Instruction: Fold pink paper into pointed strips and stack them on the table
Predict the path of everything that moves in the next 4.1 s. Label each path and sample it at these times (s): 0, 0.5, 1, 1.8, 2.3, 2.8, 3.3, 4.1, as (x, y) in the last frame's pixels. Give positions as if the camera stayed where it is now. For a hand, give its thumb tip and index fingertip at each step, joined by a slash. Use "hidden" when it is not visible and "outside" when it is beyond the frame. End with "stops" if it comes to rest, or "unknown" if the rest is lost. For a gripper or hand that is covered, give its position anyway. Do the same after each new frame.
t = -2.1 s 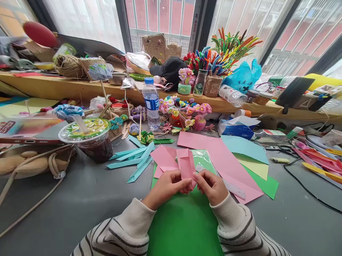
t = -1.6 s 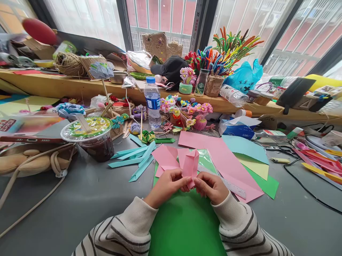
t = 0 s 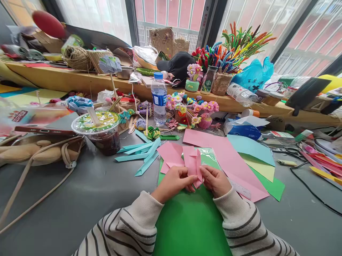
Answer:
folded pink paper strip: (194, 169) (198, 168) (195, 171) (195, 174) (194, 174) (194, 175) (189, 164) (190, 169)
left hand: (200, 176)/(199, 183) (198, 170)/(197, 172) (197, 170)/(195, 175) (198, 172)/(192, 182) (197, 173)/(192, 182) (198, 173)/(196, 181) (192, 165)/(193, 170) (194, 170)/(195, 172)
right hand: (200, 167)/(198, 172) (202, 167)/(201, 174) (201, 168)/(200, 174) (200, 172)/(199, 178) (200, 171)/(200, 176) (198, 173)/(200, 177) (197, 177)/(198, 171) (204, 176)/(197, 170)

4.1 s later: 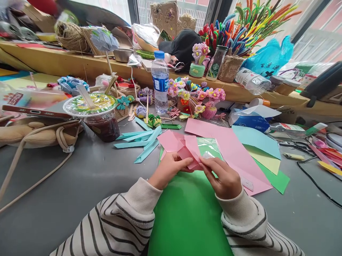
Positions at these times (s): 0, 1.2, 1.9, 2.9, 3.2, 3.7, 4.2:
folded pink paper strip: (190, 159) (200, 165) (199, 165) (194, 170) (194, 168) (200, 163) (200, 166)
left hand: (195, 159)/(196, 162) (192, 160)/(195, 155) (190, 158)/(193, 156) (196, 159)/(200, 163) (197, 162)/(202, 162) (195, 158)/(197, 155) (193, 160)/(197, 156)
right hand: (205, 166)/(198, 159) (214, 161)/(209, 159) (214, 163)/(210, 159) (210, 166)/(202, 163) (209, 164)/(201, 161) (213, 160)/(209, 157) (212, 162)/(208, 157)

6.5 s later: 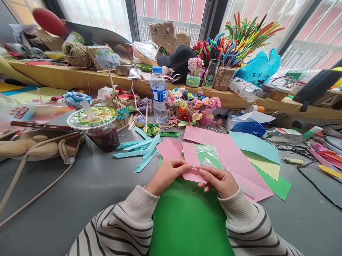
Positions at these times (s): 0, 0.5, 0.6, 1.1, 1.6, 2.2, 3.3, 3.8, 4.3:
left hand: (192, 166)/(194, 169) (193, 167)/(193, 169) (192, 164)/(191, 171) (192, 165)/(192, 167) (191, 165)/(192, 170) (193, 167)/(192, 163) (196, 165)/(191, 155) (197, 164)/(192, 152) (197, 164)/(193, 150)
right hand: (200, 172)/(196, 168) (199, 171)/(193, 168) (199, 172)/(194, 168) (197, 171)/(191, 168) (199, 173)/(193, 168) (200, 170)/(194, 170) (196, 179)/(191, 178) (196, 178)/(193, 176) (195, 178)/(194, 177)

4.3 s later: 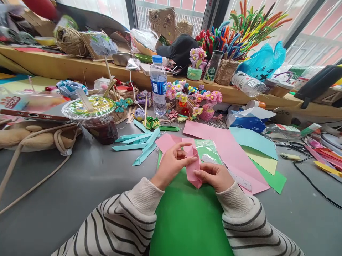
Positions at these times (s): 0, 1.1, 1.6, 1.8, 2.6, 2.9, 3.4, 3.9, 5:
folded pink paper strip: (193, 168) (193, 172) (190, 167) (190, 167) (187, 165) (186, 164) (185, 162) (190, 161) (193, 169)
left hand: (197, 158)/(193, 144) (198, 160)/(193, 148) (194, 154)/(185, 149) (192, 152)/(182, 147) (187, 150)/(175, 150) (187, 151)/(174, 150) (184, 148)/(173, 148) (185, 149)/(176, 145) (195, 162)/(190, 152)
right hand: (195, 171)/(193, 171) (195, 166)/(193, 171) (193, 168)/(195, 177) (193, 168)/(195, 176) (193, 170)/(191, 175) (193, 170)/(193, 176) (195, 168)/(193, 175) (202, 162)/(200, 162) (197, 166)/(196, 167)

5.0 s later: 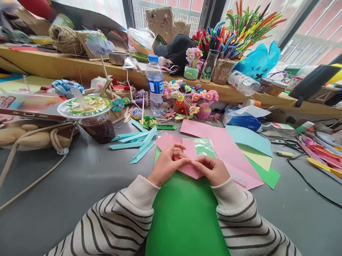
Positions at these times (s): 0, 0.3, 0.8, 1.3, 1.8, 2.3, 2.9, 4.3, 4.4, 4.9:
folded pink paper strip: (189, 167) (189, 168) (189, 166) (189, 166) (189, 165) (194, 152) (196, 153) (191, 152) (192, 152) (196, 153)
right hand: (193, 163)/(193, 165) (194, 163)/(193, 166) (198, 162)/(196, 164) (196, 165)/(196, 166) (195, 163)/(194, 166) (198, 160)/(196, 162) (197, 159)/(199, 169) (211, 150)/(209, 155) (210, 151)/(206, 153) (202, 156)/(201, 163)

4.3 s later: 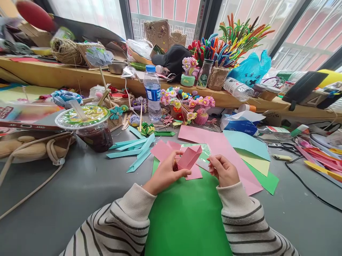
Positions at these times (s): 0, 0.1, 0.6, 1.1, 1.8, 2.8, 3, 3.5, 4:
folded pink paper strip: (189, 159) (189, 159) (193, 160) (193, 159) (195, 158) (191, 165) (191, 169) stops
left hand: (192, 172)/(187, 156) (192, 172)/(187, 156) (188, 168)/(184, 155) (187, 164)/(181, 153) (187, 162)/(180, 153) (189, 165)/(190, 167) (189, 167)/(191, 170) (189, 163)/(190, 173) (189, 161)/(190, 171)
right hand: (209, 157)/(208, 162) (207, 158)/(204, 160) (200, 163)/(199, 170) (200, 162)/(198, 171) (202, 162)/(200, 169) (197, 168)/(195, 175) (200, 168)/(197, 167) stops

